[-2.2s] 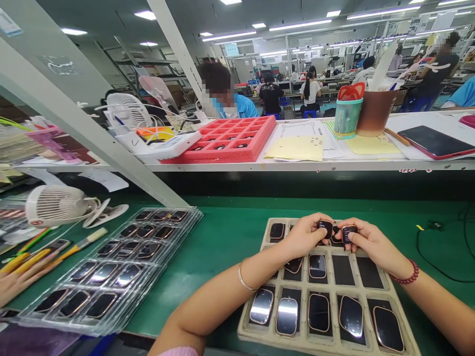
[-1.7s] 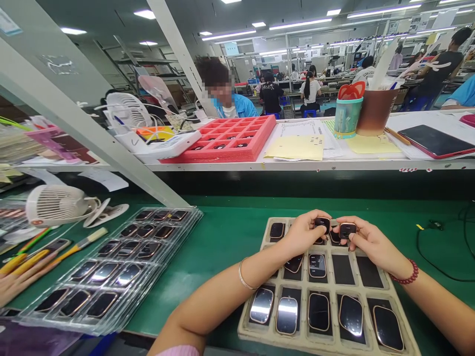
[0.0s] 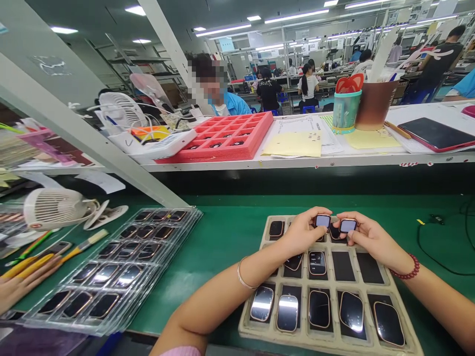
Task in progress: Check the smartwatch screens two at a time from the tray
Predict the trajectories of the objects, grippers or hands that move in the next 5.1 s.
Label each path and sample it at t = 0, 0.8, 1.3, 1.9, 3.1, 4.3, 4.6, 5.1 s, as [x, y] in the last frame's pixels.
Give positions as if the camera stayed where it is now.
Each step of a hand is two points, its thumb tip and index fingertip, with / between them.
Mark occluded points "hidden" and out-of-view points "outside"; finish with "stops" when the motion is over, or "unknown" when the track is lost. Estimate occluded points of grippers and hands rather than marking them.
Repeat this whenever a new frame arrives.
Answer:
rose-gold smartwatch: [322, 222] [324, 224] [324, 224] [326, 221] [342, 265] stops
rose-gold smartwatch: [347, 225] [342, 227] [342, 228] [343, 224] [367, 266] stops
rose-gold smartwatch: [261, 303] [261, 303] [261, 303] [261, 303] [261, 303] [309, 215] [307, 221] [306, 224]
rose-gold smartwatch: [287, 311] [287, 311] [287, 311] [287, 311] [287, 311] [330, 218] [332, 224] [332, 226]
left hand: [326, 231]/[332, 215] [333, 234]/[331, 212] [333, 234]/[331, 216] [328, 227]/[332, 213] [262, 320]/[264, 305] [310, 223]/[315, 207] [309, 217]/[314, 214] [311, 224]/[314, 218]
right hand: [346, 232]/[337, 219] [344, 233]/[335, 218] [343, 234]/[335, 220] [346, 227]/[337, 212] [296, 319]/[295, 312] [329, 217]/[322, 206] [327, 221]/[320, 217] [326, 226]/[320, 221]

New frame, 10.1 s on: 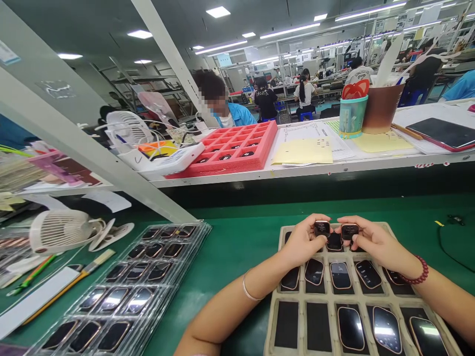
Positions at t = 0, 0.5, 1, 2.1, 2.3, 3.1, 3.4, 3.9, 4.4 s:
left hand: [329, 240]/[330, 222] [330, 240]/[330, 223] [327, 242]/[331, 224] [330, 239]/[331, 224] [331, 239]/[331, 223] [333, 236]/[331, 226] [333, 234]/[331, 230] [331, 229]/[332, 227] [333, 238]/[333, 226]
right hand: [350, 237]/[338, 223] [350, 236]/[338, 223] [350, 236]/[337, 223] [349, 239]/[337, 224] [349, 238]/[336, 225] [349, 240]/[335, 228] [349, 234]/[337, 232] [349, 236]/[343, 238] [349, 240]/[341, 227]

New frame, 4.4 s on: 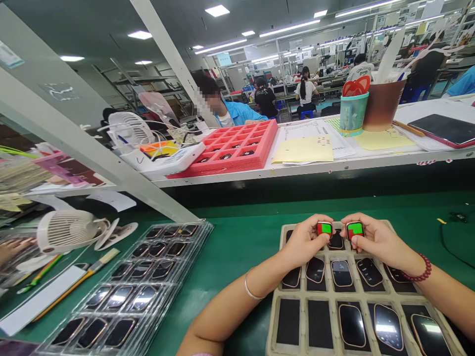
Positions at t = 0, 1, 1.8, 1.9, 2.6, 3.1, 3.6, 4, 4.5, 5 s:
rose-gold smartwatch: [324, 228] [327, 228] [326, 229] [327, 229] [325, 227] [322, 228] [323, 222] [318, 214] [327, 230] [328, 230]
rose-gold smartwatch: [355, 230] [354, 231] [357, 234] [356, 233] [353, 234] [350, 232] [352, 226] [362, 213] [356, 232] [355, 233]
left hand: [334, 236]/[334, 224] [332, 240]/[334, 219] [333, 237]/[335, 220] [332, 234]/[335, 218] [331, 233]/[334, 218] [331, 236]/[332, 222] [332, 233]/[328, 212] [309, 204]/[330, 220] [335, 239]/[335, 219] [335, 239]/[337, 223]
right hand: [350, 238]/[342, 225] [350, 241]/[341, 227] [351, 239]/[346, 234] [351, 239]/[346, 232] [352, 242]/[341, 233] [351, 239]/[337, 225] [354, 232]/[342, 211] [367, 204]/[350, 220] [349, 240]/[342, 225] [350, 243]/[341, 231]

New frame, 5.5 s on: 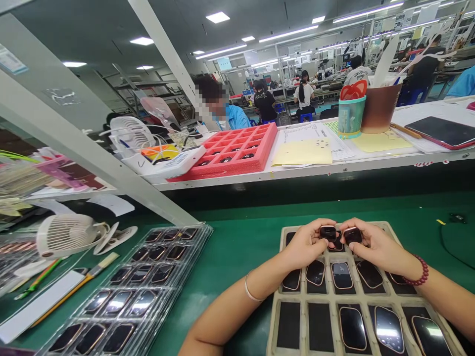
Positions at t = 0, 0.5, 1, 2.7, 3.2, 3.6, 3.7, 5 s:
rose-gold smartwatch: [327, 232] [327, 232] [326, 232] [373, 327] [340, 232] [344, 229] [341, 227] [330, 236]
rose-gold smartwatch: [353, 235] [352, 236] [351, 236] [357, 236] [418, 299] [438, 326] [400, 277] [400, 237]
left hand: [333, 246]/[337, 226] [334, 245]/[336, 226] [330, 242]/[335, 225] outside/[401, 325] [341, 259]/[357, 223] [358, 235]/[352, 221] [354, 234]/[349, 219] [330, 270]/[339, 226]
right hand: [351, 245]/[339, 234] [349, 244]/[340, 234] [351, 245]/[338, 234] [351, 238]/[342, 226] [455, 313]/[388, 268] [444, 301]/[381, 269] [418, 270]/[371, 249] [390, 245]/[369, 212]

